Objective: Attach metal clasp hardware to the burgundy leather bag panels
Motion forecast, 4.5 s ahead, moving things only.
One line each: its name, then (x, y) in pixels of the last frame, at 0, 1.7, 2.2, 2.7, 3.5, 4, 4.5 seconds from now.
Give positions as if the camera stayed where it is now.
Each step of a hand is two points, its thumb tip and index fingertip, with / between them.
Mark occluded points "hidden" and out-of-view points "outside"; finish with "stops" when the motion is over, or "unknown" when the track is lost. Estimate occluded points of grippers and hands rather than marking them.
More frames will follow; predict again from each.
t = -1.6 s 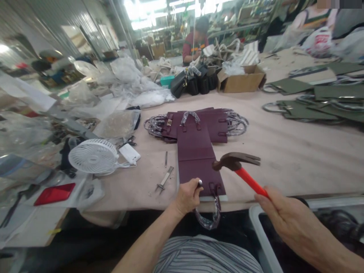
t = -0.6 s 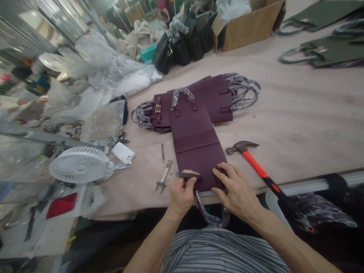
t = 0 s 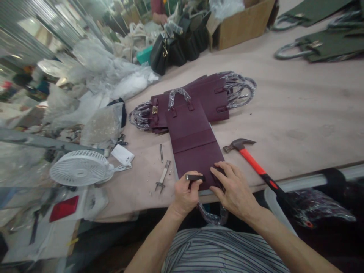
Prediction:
claw hammer with red handle: (254, 164) (235, 190) (253, 153) (258, 160) stops
flat dark metal chisel punch: (195, 177) (202, 179) (203, 175) (162, 158) (147, 162) stops
thin round metal punch: (162, 152) (162, 152) (162, 152) (162, 152) (165, 148) (187, 166) (194, 172)
left hand: (198, 179)/(201, 177) (204, 179)/(207, 177) (205, 180)/(209, 175) (165, 155)/(167, 156) (167, 153)/(165, 154) (187, 164)/(187, 166) (196, 173)/(199, 175)
right hand: (213, 184)/(210, 170) (264, 213)/(281, 222) (250, 164)/(250, 157) (215, 182)/(211, 164) stops

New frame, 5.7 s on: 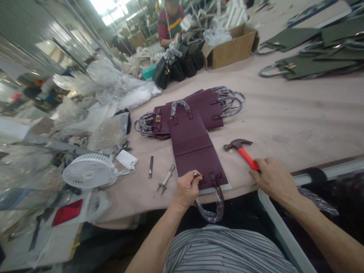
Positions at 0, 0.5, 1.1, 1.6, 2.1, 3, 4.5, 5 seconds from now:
claw hammer with red handle: (249, 159) (249, 151) (236, 175) (239, 148) (250, 160) stops
flat dark metal chisel punch: (151, 167) (151, 167) (151, 167) (151, 167) (151, 167) (148, 165) (182, 169) (186, 176)
thin round metal punch: (196, 174) (198, 174) (200, 175) (199, 175) (149, 161) hidden (141, 171) (141, 171)
left hand: (198, 176)/(202, 178) (200, 176)/(203, 177) (201, 177)/(204, 178) (201, 178)/(204, 179) (152, 163)/(153, 166) (151, 163)/(151, 165) (188, 168)/(187, 167) (191, 177)/(194, 176)
right hand: (252, 168)/(254, 166) (240, 169)/(244, 177) (237, 188)/(249, 193) (231, 165)/(233, 153) (212, 181)/(207, 166) stops

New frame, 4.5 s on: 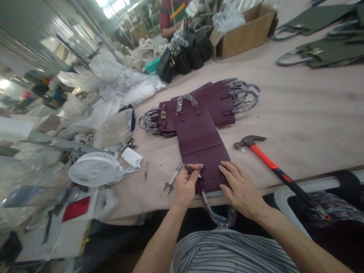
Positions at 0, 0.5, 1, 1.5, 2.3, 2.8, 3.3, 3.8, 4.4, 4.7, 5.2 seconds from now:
claw hammer with red handle: (266, 160) (266, 160) (266, 160) (266, 160) (262, 157) (265, 167) (264, 171) (242, 190) (241, 151) (240, 152) (239, 153)
flat dark metal chisel punch: (191, 171) (195, 177) (198, 181) (199, 183) (204, 179) (206, 184) (206, 181) (206, 182) (202, 181) (198, 179) (196, 178)
left hand: (198, 170)/(196, 168) (200, 179)/(203, 178) (204, 182)/(206, 179) (204, 183)/(206, 180) (208, 182)/(210, 179) (207, 183)/(211, 180) (208, 182)/(211, 181) (208, 182)/(212, 181) (205, 182)/(207, 179) (202, 180)/(205, 178) (203, 183)/(204, 180)
right hand: (222, 182)/(218, 167) (222, 183)/(218, 167) (223, 183)/(218, 168) (223, 183)/(219, 168) (266, 171)/(268, 164) (260, 176)/(266, 177) (268, 190)/(280, 202) (263, 208)/(278, 216) (232, 168)/(244, 169) (227, 168)/(239, 168) (228, 168)/(238, 169)

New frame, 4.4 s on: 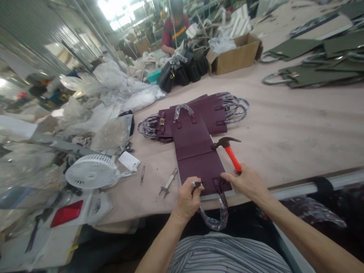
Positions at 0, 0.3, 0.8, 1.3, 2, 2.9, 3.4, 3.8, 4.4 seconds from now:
claw hammer with red handle: (233, 158) (232, 158) (231, 159) (229, 159) (229, 160) (247, 158) (235, 181) (242, 173) (252, 163)
flat dark metal chisel punch: (196, 184) (193, 182) (190, 182) (189, 179) (195, 180) (199, 182) (204, 181) stops
left hand: (199, 185)/(201, 183) (196, 183)/(199, 182) (197, 185)/(198, 183) (195, 180)/(196, 180) (200, 182)/(202, 181) (203, 184)/(205, 183) (206, 185)/(208, 185) stops
right hand: (223, 172)/(235, 174) (220, 172)/(230, 173) (220, 173)/(229, 174) (220, 173)/(229, 174) (220, 173)/(229, 173) (249, 172)/(253, 184) (247, 198)/(258, 207) unknown

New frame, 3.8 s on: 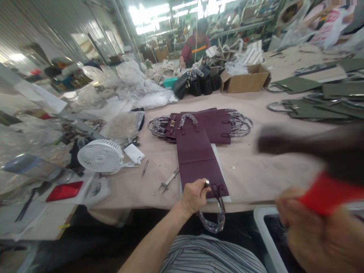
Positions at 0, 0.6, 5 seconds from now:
claw hammer with red handle: (241, 178) (250, 172) (247, 177)
flat dark metal chisel punch: (206, 184) (205, 183) (160, 164)
left hand: (207, 187)/(208, 187) (207, 187)/(208, 188) (205, 175)/(202, 166)

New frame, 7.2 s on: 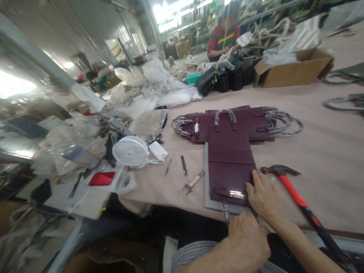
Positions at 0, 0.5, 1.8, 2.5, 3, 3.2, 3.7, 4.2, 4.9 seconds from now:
two-pronged metal tool: (193, 182) (194, 180) (197, 179) (201, 186) (202, 186) (202, 186) (203, 187) (200, 200) (200, 197)
left hand: (261, 233)/(257, 229) (188, 178)/(189, 179) (205, 184)/(203, 179) (210, 188)/(210, 185) (212, 188)/(211, 186) (212, 188)/(212, 186) (212, 190)/(212, 187) (209, 197)/(210, 193) (209, 196)/(210, 192)
right hand: (248, 182)/(252, 172) (247, 181)/(252, 171) (247, 182)/(251, 171) (246, 183)/(251, 170) (247, 183)/(251, 170) (247, 182)/(251, 171) (247, 183)/(251, 171) (220, 184)/(224, 182) (216, 186)/(220, 180)

